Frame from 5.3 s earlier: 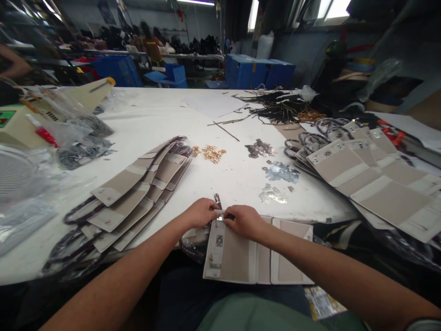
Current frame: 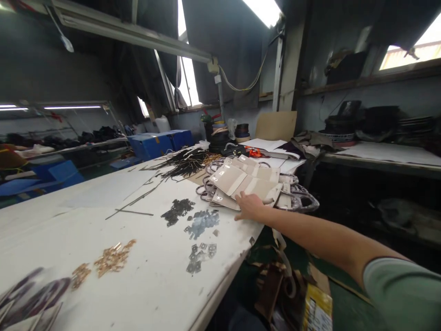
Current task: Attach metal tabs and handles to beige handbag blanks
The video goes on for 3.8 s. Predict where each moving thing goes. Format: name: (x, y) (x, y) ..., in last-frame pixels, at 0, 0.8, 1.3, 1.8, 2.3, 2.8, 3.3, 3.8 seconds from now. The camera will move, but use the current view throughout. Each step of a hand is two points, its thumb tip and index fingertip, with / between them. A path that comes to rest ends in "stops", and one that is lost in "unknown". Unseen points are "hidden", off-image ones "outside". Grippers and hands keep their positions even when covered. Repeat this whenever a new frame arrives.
beige handbag blank with handles: (239, 181) (231, 175) (227, 173) (226, 185) stops
small flat metal hand tool: hidden hidden hidden hidden (215, 311) (211, 313) (213, 315) (201, 299)
right hand: (237, 215)/(237, 196) (224, 205)/(223, 186) (212, 194)/(214, 182) (203, 216)/(205, 217) (192, 302)/(199, 309) (186, 303)/(195, 308) (185, 308)/(199, 320) (184, 305)/(198, 317)

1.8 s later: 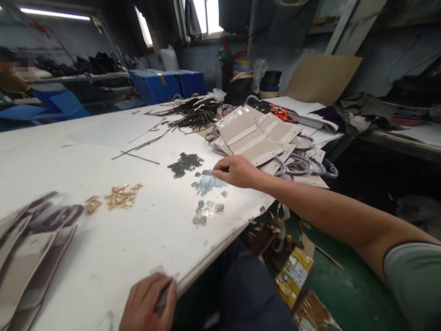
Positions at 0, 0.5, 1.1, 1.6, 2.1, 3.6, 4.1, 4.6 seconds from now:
beige handbag blank with handles: (14, 230) (14, 230) (14, 230) outside outside hidden hidden outside
small flat metal hand tool: hidden (217, 264) (212, 263) (214, 265) (203, 249) hidden hidden hidden
left hand: (173, 285)/(174, 280) outside outside outside outside outside unknown
right hand: (214, 173)/(215, 174) (194, 252)/(200, 256) (188, 250)/(196, 254) (187, 254)/(199, 263) (185, 252)/(198, 261) outside unknown

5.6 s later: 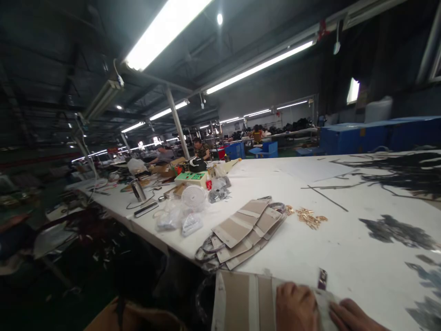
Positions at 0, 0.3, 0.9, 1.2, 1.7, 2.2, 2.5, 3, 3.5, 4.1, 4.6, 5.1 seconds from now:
beige handbag blank with handles: (265, 303) (262, 294) (266, 302) (266, 295) (273, 294) (270, 307) stops
small flat metal hand tool: hidden hidden hidden hidden hidden hidden outside (336, 299) (334, 306) (340, 316) stops
square slotted metal washer: hidden hidden hidden hidden hidden hidden outside (327, 312) (329, 318) (334, 326) stops
left hand: (317, 312)/(314, 300) (315, 300)/(310, 294) (325, 321)/(315, 292) (311, 302)/(317, 286) (313, 297)/(317, 282) (318, 302)/(318, 283) (320, 305)/(319, 284) stops

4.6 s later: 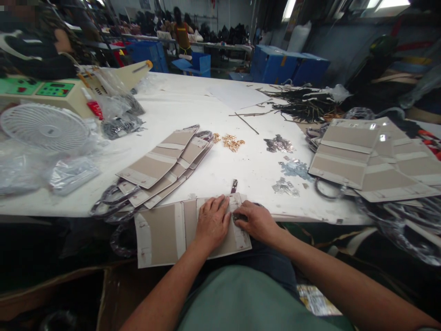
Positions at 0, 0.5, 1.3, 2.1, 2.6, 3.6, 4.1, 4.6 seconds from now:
beige handbag blank with handles: (191, 231) (190, 229) (188, 223) (190, 230) (188, 232) (188, 232) (200, 229) (199, 236)
small flat metal hand tool: (240, 217) (240, 217) (298, 185) (298, 185) (232, 193) (240, 195) (245, 197) (251, 200)
shiny rectangular metal tab: hidden hidden (286, 166) (272, 167) (228, 200) (232, 200) (233, 203) (235, 205)
left hand: (228, 213)/(229, 198) (228, 213)/(229, 198) (220, 209)/(226, 197) (224, 212)/(228, 199) (225, 212)/(227, 199) (225, 212)/(229, 199) (234, 213)/(234, 207) (232, 211)/(233, 209)
right hand: (237, 221)/(234, 215) (238, 220)/(231, 210) (291, 168)/(290, 164) (273, 170)/(270, 169) (232, 199)/(226, 200) (238, 199)/(235, 197) unknown

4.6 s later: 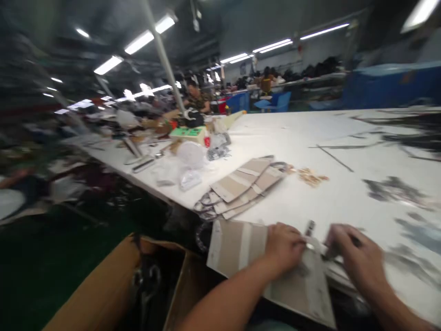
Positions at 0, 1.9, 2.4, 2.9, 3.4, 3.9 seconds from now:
beige handbag blank with handles: (265, 257) (260, 254) stops
small flat metal hand tool: (345, 244) (306, 216) (324, 219) (324, 224) (316, 267) (315, 269)
shiny rectangular metal tab: (311, 246) (309, 240) stops
left hand: (308, 249)/(309, 248) (303, 233)/(294, 231) (303, 233)/(294, 231) (302, 231)/(293, 231) (306, 233)/(295, 228) (305, 233)/(295, 233)
right hand: (323, 223)/(321, 239) (294, 208)/(305, 227) (313, 208)/(320, 228) (305, 215)/(315, 233) (308, 269)/(307, 264) (310, 270)/(308, 264)

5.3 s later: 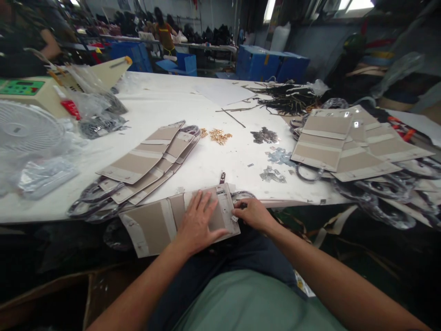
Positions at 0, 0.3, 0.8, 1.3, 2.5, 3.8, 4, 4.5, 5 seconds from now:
small flat metal hand tool: (241, 205) (241, 203) (238, 195) (238, 205) (224, 195) (230, 195) stops
square slotted metal washer: (234, 216) (234, 212) (232, 204) (228, 201) (219, 202) (223, 203) stops
left hand: (225, 227)/(217, 198) (225, 242)/(225, 209) (216, 235)/(226, 206) (221, 239)/(228, 209) stops
right hand: (234, 211)/(234, 213) (234, 209)/(237, 214) (234, 201)/(233, 197) (233, 206)/(227, 199) (218, 200)/(218, 200) (228, 202)/(225, 203) (228, 202)/(224, 202) stops

